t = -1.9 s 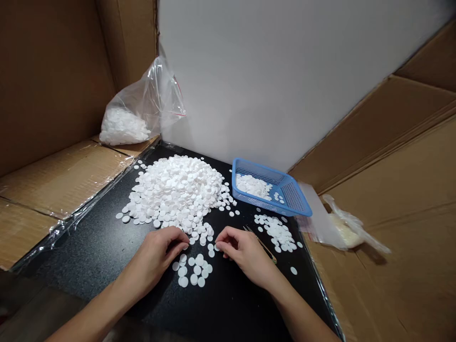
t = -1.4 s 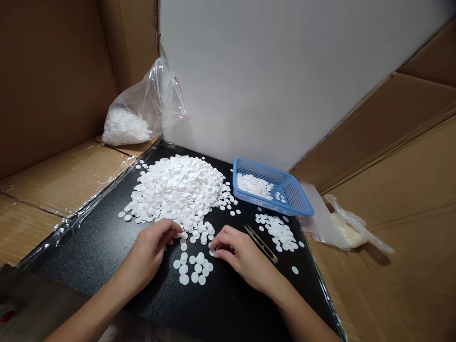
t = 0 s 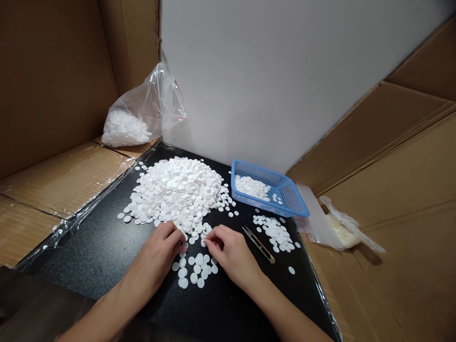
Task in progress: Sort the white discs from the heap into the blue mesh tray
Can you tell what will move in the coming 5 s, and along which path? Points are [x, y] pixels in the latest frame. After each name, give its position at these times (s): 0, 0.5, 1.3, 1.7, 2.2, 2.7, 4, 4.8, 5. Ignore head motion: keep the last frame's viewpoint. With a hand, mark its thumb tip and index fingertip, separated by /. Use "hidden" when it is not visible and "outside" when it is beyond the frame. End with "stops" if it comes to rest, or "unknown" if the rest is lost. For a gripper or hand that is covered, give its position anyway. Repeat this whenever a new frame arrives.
left hand: [181, 242]/[183, 249] [184, 244]/[185, 251] [191, 238]/[192, 244] [185, 239]/[188, 251] [182, 233]/[186, 240] [199, 244]/[204, 248] [181, 258]/[196, 258] [190, 237]/[196, 239] [188, 236]/[191, 242]
right hand: [208, 240]/[208, 248] [219, 240]/[221, 246] [211, 245]/[210, 250] [219, 238]/[218, 241] [219, 237]/[220, 245] [224, 236]/[221, 239] [203, 250]/[200, 255] [206, 237]/[199, 233] [206, 247]/[208, 253]

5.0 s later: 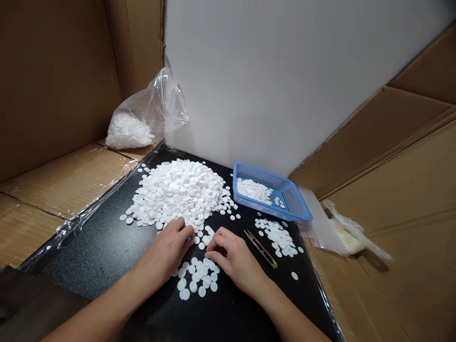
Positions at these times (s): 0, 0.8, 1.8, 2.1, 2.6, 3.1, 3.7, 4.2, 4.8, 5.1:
left hand: [189, 239]/[192, 245] [186, 247]/[192, 255] [187, 253]/[191, 264] [191, 253]/[192, 261] [197, 244]/[203, 253] [185, 242]/[198, 248] [182, 251]/[199, 259] [197, 242]/[199, 245] [196, 240]/[197, 254] [190, 242]/[193, 254]
right hand: [208, 251]/[209, 256] [207, 249]/[203, 251] [216, 251]/[212, 257] [217, 256]/[216, 262] [212, 254]/[213, 257] [226, 247]/[220, 249] [222, 253]/[209, 256] [211, 245]/[212, 249] [214, 243]/[214, 249] [212, 248]/[213, 254]

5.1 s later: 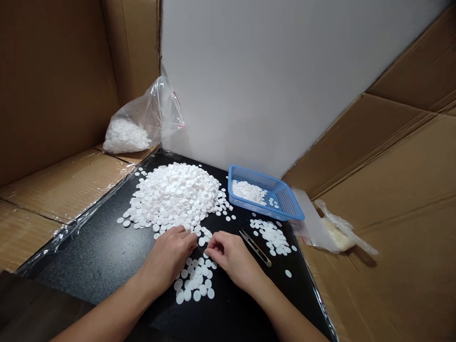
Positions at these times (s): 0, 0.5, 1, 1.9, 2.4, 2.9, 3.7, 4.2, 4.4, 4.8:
left hand: [187, 243]/[190, 255] [193, 245]/[199, 253] [190, 244]/[196, 252] [194, 243]/[196, 245] [187, 243]/[192, 248] [191, 243]/[195, 248] [198, 239]/[197, 249] [183, 241]/[194, 246] [181, 250]/[198, 245] [191, 256]/[201, 242]
right hand: [208, 249]/[209, 255] [206, 240]/[205, 245] [218, 243]/[211, 248] [208, 240]/[204, 246] [204, 242]/[201, 248] [214, 245]/[215, 253] [223, 233]/[216, 238] [212, 243]/[206, 246] [216, 241]/[209, 242] [207, 259]/[209, 258]

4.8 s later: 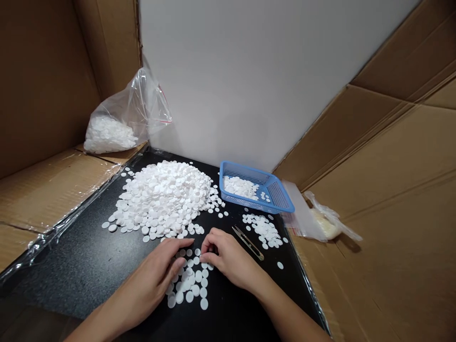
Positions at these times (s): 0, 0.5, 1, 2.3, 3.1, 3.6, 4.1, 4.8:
left hand: [182, 259]/[193, 243] [211, 291]/[226, 265] [203, 303]/[212, 266] [182, 236]/[183, 244] [172, 249]/[180, 252] [180, 246]/[184, 248] [174, 240]/[183, 239] [159, 244]/[167, 248]
right hand: [200, 260]/[202, 259] [256, 221]/[258, 225] [203, 232]/[198, 235] [197, 246]/[200, 256] [206, 239]/[206, 243] [203, 234]/[198, 239] [194, 240]/[187, 241] [187, 245]/[184, 250]

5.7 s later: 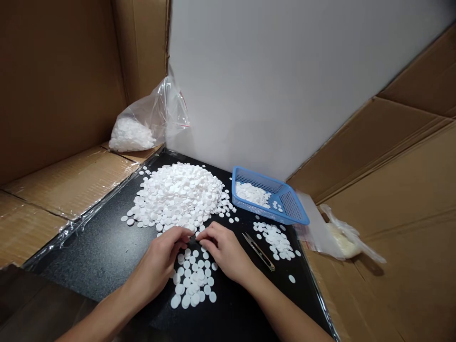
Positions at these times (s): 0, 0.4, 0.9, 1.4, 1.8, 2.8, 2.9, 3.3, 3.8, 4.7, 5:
left hand: [180, 243]/[193, 242] [180, 243]/[194, 244] [183, 242]/[194, 244] [180, 242]/[194, 243] [179, 244]/[193, 242] [189, 251]/[199, 254] [187, 251]/[197, 251] [184, 249]/[194, 250] [193, 254]/[190, 257] [192, 244]/[189, 239] [192, 245]/[188, 241]
right hand: [202, 240]/[196, 244] [199, 237]/[197, 242] [199, 247]/[200, 253] [200, 236]/[199, 240] [201, 241]/[201, 247] [209, 232]/[208, 236] [209, 234]/[208, 237] [211, 235]/[208, 240] [202, 250]/[202, 256] [189, 252]/[186, 251] [191, 248]/[190, 254]

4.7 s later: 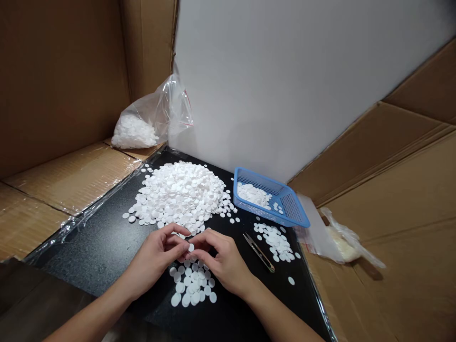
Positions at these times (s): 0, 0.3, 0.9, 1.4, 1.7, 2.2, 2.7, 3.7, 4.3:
metal thread snips: [259, 253] [259, 253] [259, 253] [259, 249] [265, 229] [263, 224] [256, 230] [235, 249] [233, 250]
small white disc: [191, 247] [192, 247] [187, 244] [209, 238] [215, 248] [217, 258] [214, 243] [218, 245] [217, 247]
left hand: [194, 242]/[191, 238] [194, 243]/[190, 239] [194, 240]/[183, 247] [217, 237]/[210, 239] [224, 245]/[216, 249] [224, 253]/[217, 259] [222, 243]/[219, 242] [230, 246]/[226, 248] [231, 251]/[226, 253]
right hand: [190, 250]/[188, 249] [193, 246]/[191, 253] [215, 231]/[222, 247] [256, 248]/[256, 242] [257, 226]/[254, 231] [256, 222]/[249, 222] [247, 230]/[236, 209] [231, 248]/[217, 229] [230, 250]/[215, 233]

